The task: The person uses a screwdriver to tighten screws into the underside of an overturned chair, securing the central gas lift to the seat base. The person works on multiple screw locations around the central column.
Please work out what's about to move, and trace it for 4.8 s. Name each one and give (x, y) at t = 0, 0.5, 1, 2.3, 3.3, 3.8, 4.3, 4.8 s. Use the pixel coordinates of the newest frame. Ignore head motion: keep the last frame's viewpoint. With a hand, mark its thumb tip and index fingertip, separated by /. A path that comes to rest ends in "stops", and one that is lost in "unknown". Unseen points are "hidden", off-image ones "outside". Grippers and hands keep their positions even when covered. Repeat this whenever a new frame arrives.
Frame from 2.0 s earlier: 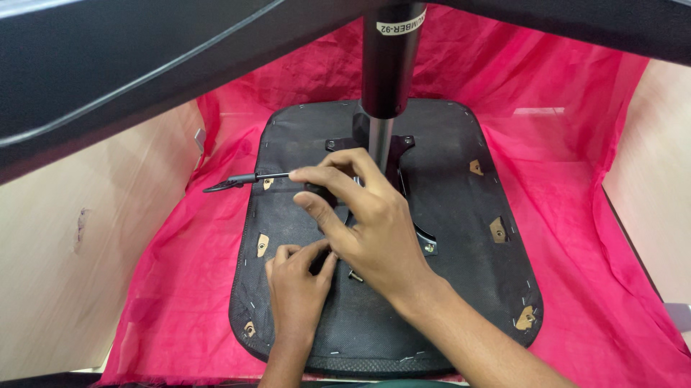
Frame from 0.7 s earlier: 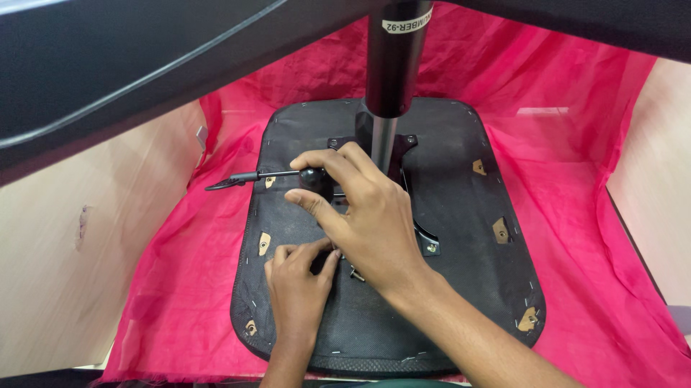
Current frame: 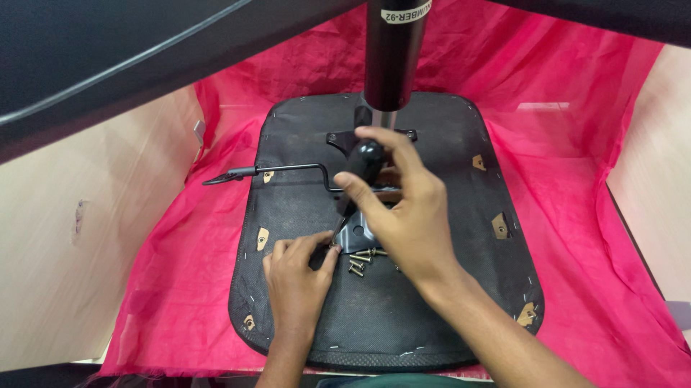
black-handled screwdriver: (355, 189) (437, 192) (439, 208) (432, 219) stops
brass screw: (356, 272) (356, 272) (354, 271) (327, 136) stops
left hand: (336, 250)/(328, 236) (367, 269)/(341, 271) (357, 274)/(349, 271) (324, 133)/(318, 131) (329, 131)/(324, 126) (324, 128)/(323, 126) (327, 130)/(329, 126) (328, 135)/(330, 129)
right hand: (341, 178)/(360, 135) (476, 147)/(480, 131) (489, 171)/(481, 169) (482, 190)/(478, 197) (479, 187)/(470, 194) stops

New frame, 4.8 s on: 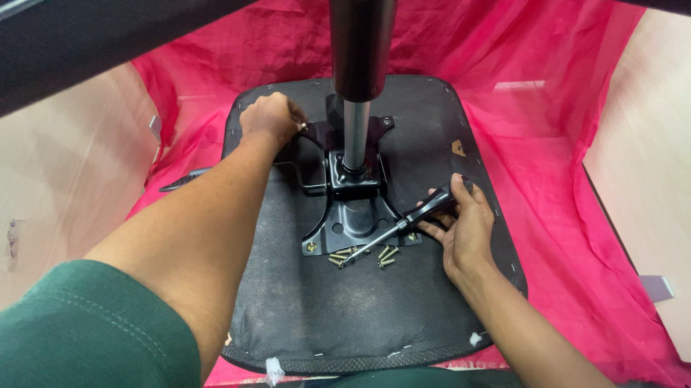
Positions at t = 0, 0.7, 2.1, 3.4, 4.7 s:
black-handled screwdriver: (413, 217) (415, 217) (419, 205) (228, 121) (235, 122)
left hand: (301, 128)/(303, 121) (301, 124)/(299, 120) (302, 120)/(292, 106) (234, 114)/(203, 120) (240, 115)/(202, 123)
right hand: (457, 177)/(449, 185) (458, 176)/(450, 185) (469, 164)/(460, 170) (433, 193)/(427, 197) (433, 192)/(427, 197)

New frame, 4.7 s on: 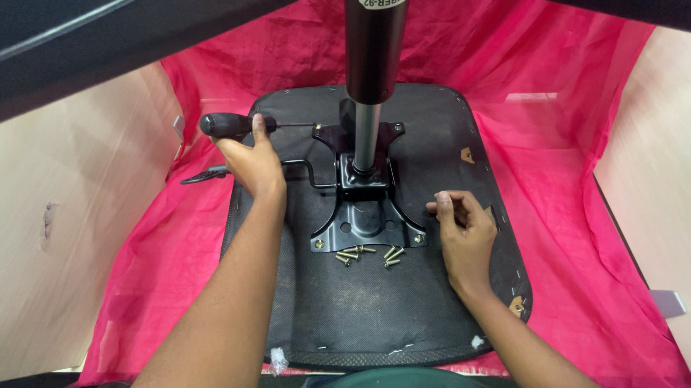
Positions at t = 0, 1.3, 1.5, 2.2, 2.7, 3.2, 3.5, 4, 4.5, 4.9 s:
black-handled screwdriver: (254, 125) (274, 96) (278, 88) (264, 94) (281, 89) (287, 86) (297, 75) (298, 72) (298, 81) (295, 88)
left hand: (259, 118)/(224, 125) (283, 93)/(243, 68) (286, 90)/(246, 53) (269, 92)/(222, 65) (284, 91)/(252, 52) (303, 65)/(269, 55) (312, 51)/(276, 23) (295, 49)/(285, 15) (307, 55)/(280, 40) (303, 59)/(279, 47)
right hand: (441, 195)/(436, 201) (442, 195)/(435, 200) (441, 195)/(434, 200) (441, 195)/(434, 200) (441, 196)/(433, 201) (442, 196)/(434, 201) (442, 196)/(434, 201) (441, 195)/(433, 201) (438, 197)/(432, 202) (422, 202)/(422, 204)

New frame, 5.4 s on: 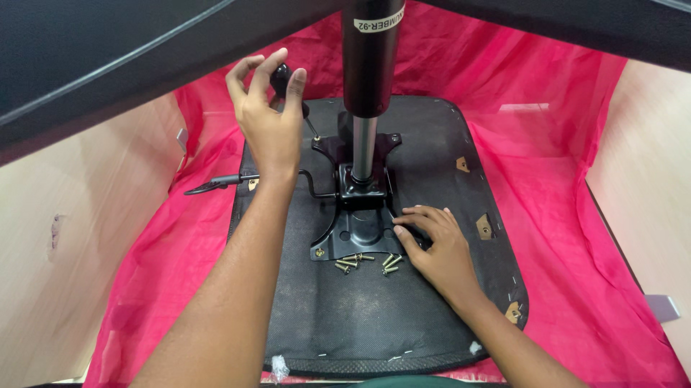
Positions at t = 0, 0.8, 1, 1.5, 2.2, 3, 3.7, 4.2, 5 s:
left hand: (297, 74)/(282, 56) (310, 61)/(303, 44) (305, 62)/(300, 47) (293, 61)/(288, 49) (283, 60)/(277, 48) (284, 69)/(275, 50) (300, 71)/(278, 61) (295, 74)/(281, 65) (294, 75)/(284, 68)

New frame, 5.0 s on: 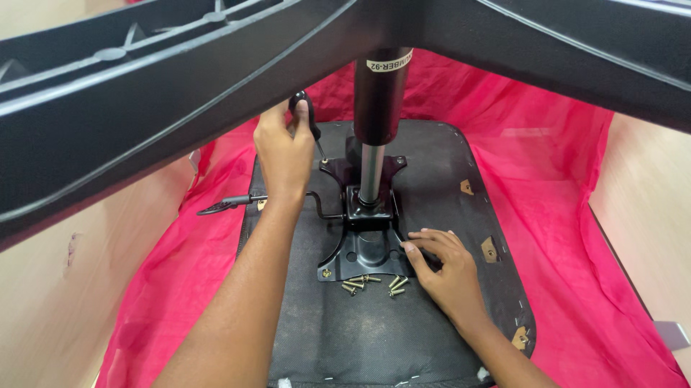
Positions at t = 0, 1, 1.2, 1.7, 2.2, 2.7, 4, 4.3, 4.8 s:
left hand: (306, 99)/(296, 93) (303, 109)/(297, 97) (315, 108)/(290, 111) (305, 98)/(303, 81) (302, 112)/(298, 88) (309, 110)/(294, 101) (319, 108)/(292, 107) (298, 110)/(292, 90) (304, 108)/(301, 89)

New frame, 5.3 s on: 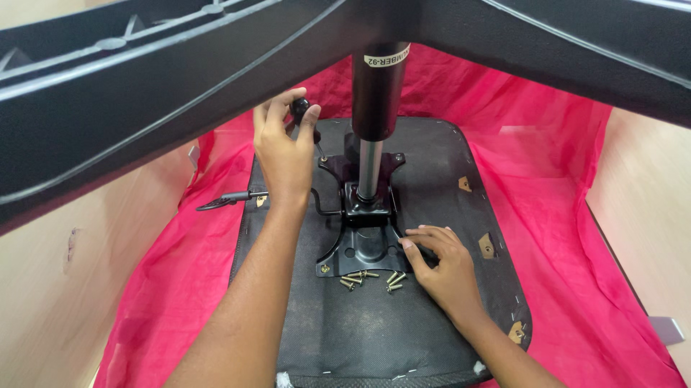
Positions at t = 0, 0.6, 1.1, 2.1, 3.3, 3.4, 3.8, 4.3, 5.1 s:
left hand: (315, 106)/(300, 94) (317, 98)/(297, 85) (301, 105)/(299, 85) (311, 104)/(303, 92) (326, 98)/(309, 84) (325, 98)/(307, 88) (301, 96)/(300, 84) (319, 97)/(305, 85) (314, 96)/(293, 92)

